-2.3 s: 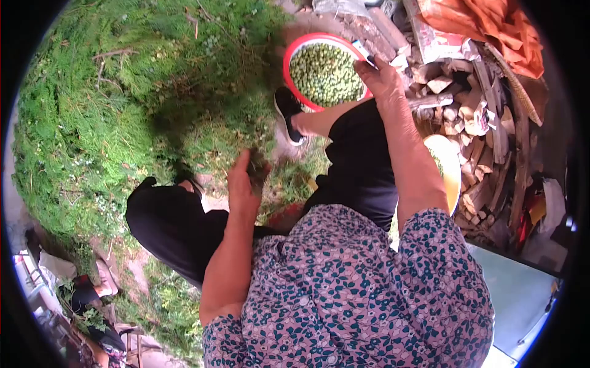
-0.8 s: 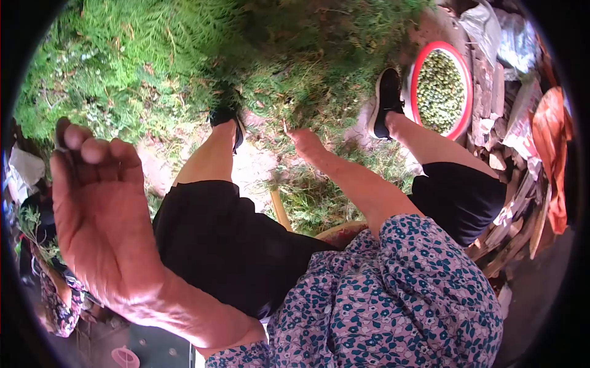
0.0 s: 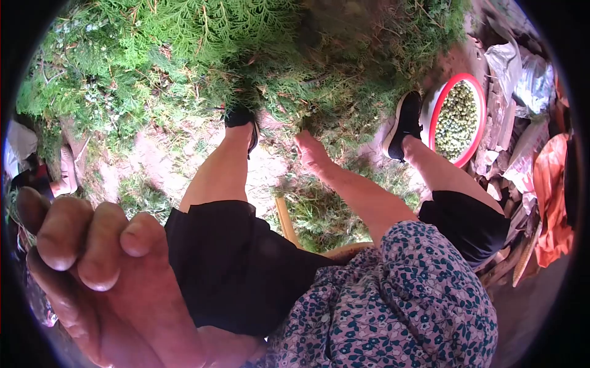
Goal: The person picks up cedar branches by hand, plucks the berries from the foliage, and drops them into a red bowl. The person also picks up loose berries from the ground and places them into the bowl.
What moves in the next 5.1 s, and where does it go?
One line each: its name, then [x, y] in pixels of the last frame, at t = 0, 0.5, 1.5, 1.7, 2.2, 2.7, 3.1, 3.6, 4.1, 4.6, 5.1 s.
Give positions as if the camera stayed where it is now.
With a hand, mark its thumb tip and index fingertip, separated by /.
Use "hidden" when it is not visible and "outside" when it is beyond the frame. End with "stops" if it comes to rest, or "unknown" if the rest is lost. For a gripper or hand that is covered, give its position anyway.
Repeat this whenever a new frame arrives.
small handful of green cedar berries: hidden hidden [501, 191] [487, 195] [465, 189] [474, 156] [407, 141] [413, 159] [438, 164] [449, 165] [435, 161]
left hand: [50, 280]/[36, 208] [52, 287]/[36, 170] [487, 130]/[488, 144] [497, 139]/[501, 151] [490, 160]/[486, 152] [514, 106]/[497, 87] [425, 39]/[422, 18] [419, 30]/[415, 9] [444, 30]/[428, 7] [455, 32]/[437, 13] [431, 23]/[436, 15]
right hand: [299, 145]/[297, 143] [270, 146]/[266, 141] [500, 204]/[506, 175] [490, 211]/[503, 188] [508, 164]/[495, 158] [372, 163]/[370, 160] [355, 132]/[358, 134] [380, 123]/[382, 122] [375, 122]/[375, 116] [367, 122]/[370, 115] [354, 126]/[364, 118]

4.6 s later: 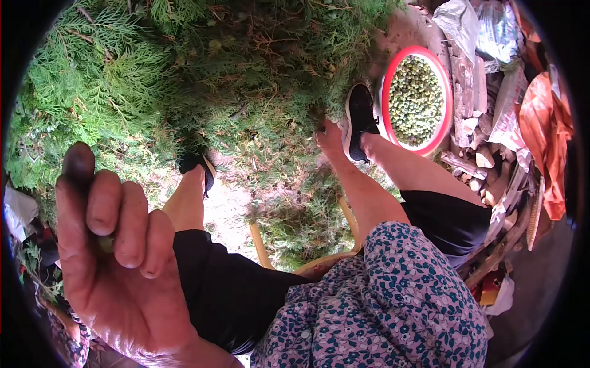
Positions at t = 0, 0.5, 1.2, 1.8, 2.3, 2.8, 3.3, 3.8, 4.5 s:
small handful of green cedar berries: [106, 245] [107, 242] [107, 234] [204, 218] [320, 172] hidden hidden hidden hidden
small handful of green cedar berries: hidden hidden [310, 155] [300, 139] [323, 176] hidden hidden hidden hidden
left hand: [62, 197]/[92, 134] [63, 196]/[89, 140] [64, 196]/[88, 137] [103, 170]/[205, 136] [311, 170]/[353, 154] [189, 157]/[263, 122] [41, 217]/[78, 159] [55, 283]/[57, 217] [40, 248]/[53, 185]
right hand: [318, 132]/[319, 124] [306, 139]/[314, 128] [307, 147]/[308, 144] [312, 126]/[299, 129] [336, 121]/[309, 131] [448, 120]/[437, 115] [287, 166]/[279, 152] [281, 173]/[276, 165] [285, 157]/[285, 148]

